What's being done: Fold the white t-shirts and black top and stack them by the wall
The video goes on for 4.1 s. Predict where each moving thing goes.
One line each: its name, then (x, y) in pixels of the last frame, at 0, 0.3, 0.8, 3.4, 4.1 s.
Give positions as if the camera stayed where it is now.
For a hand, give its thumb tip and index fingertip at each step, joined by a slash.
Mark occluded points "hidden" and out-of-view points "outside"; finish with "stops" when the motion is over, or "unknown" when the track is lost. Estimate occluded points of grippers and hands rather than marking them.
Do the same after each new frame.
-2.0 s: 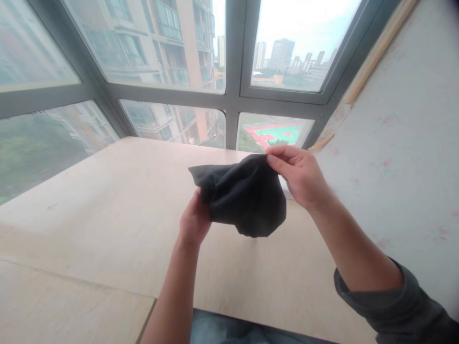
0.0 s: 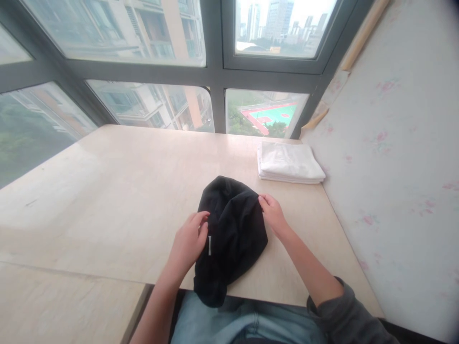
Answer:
black top: (231, 234) (234, 238) (232, 240) (143, 198) (143, 198)
left hand: (208, 225)/(213, 220) (231, 213)/(230, 211) (240, 216)/(244, 217) (127, 209)/(125, 201) (190, 212)/(190, 201)
right hand: (259, 197)/(255, 201) (256, 203)/(254, 205) (242, 214)/(239, 212) (202, 150)/(197, 152) (290, 162)/(289, 164)

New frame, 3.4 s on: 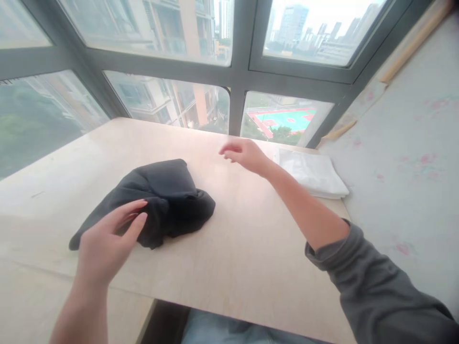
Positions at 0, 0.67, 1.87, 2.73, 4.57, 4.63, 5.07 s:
off-white t-shirt: (312, 172) (307, 169) hidden (173, 219) stops
left hand: (145, 215)/(142, 204) (207, 220)/(207, 208) (213, 243)/(218, 240) unknown
right hand: (227, 155)/(221, 156) (310, 173)/(308, 174) unknown

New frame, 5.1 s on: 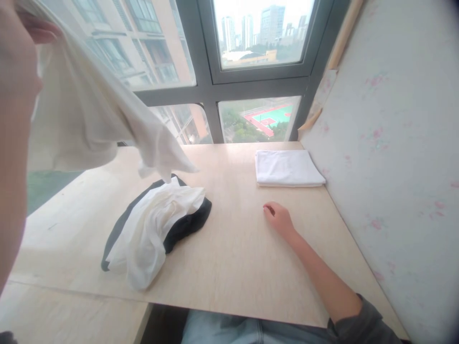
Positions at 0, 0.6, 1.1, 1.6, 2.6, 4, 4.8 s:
white t-shirt: (288, 167) (288, 167) (288, 167) (289, 167) (290, 166) (278, 124) (215, 176)

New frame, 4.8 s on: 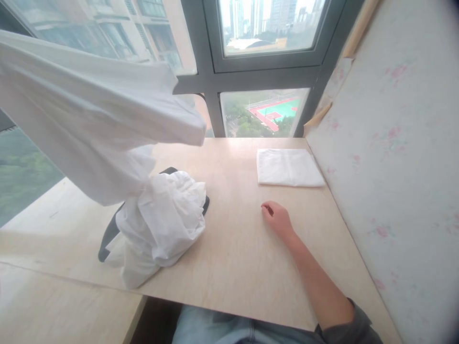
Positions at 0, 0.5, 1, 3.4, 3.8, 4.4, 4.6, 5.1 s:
black top: (110, 237) (110, 237) (110, 237) (110, 237) (110, 237) (202, 197) (200, 193) (199, 191)
white t-shirt: (211, 173) (157, 215) (157, 215) (157, 215) (134, 228) (102, 246) (102, 244) (97, 243)
white t-shirt with chest logo: (290, 167) (290, 167) (290, 167) hidden (162, 200) (156, 195) (154, 190) (144, 197)
right hand: (265, 208)/(261, 209) (265, 208)/(261, 209) (265, 207)/(261, 207) (265, 208)/(261, 209) (265, 208)/(261, 209) (264, 208)/(261, 209) (264, 207)/(261, 209) (257, 222)/(257, 237)

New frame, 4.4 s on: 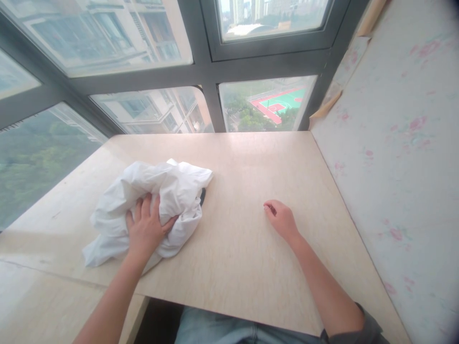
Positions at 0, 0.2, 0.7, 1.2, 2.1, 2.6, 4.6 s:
white t-shirt with chest logo: (154, 196) (151, 191) (141, 198) (141, 198) (141, 198) (141, 198) (259, 237)
left hand: (175, 214)/(157, 196) (175, 211)/(158, 194) (255, 228)/(255, 244) (253, 228)/(250, 242) (253, 228)/(249, 242) (219, 214)/(218, 204) (229, 234)/(230, 233)
right hand: (268, 207)/(264, 208) (267, 207)/(264, 208) (259, 224)/(260, 239) (257, 224)/(260, 238) (258, 225)/(260, 238) (252, 228)/(255, 240) (273, 233)/(269, 232)

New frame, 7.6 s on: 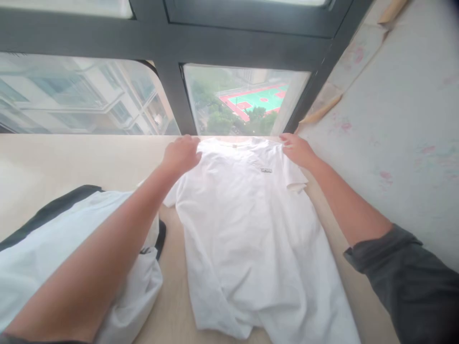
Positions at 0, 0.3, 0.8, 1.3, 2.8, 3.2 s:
white t-shirt with chest logo: (251, 234) (254, 235) (254, 235) (253, 229) (251, 261) (250, 254)
left hand: (200, 152)/(198, 143) (209, 219)/(210, 205) (189, 337)/outside (218, 314)/(219, 284) outside/(147, 332) outside

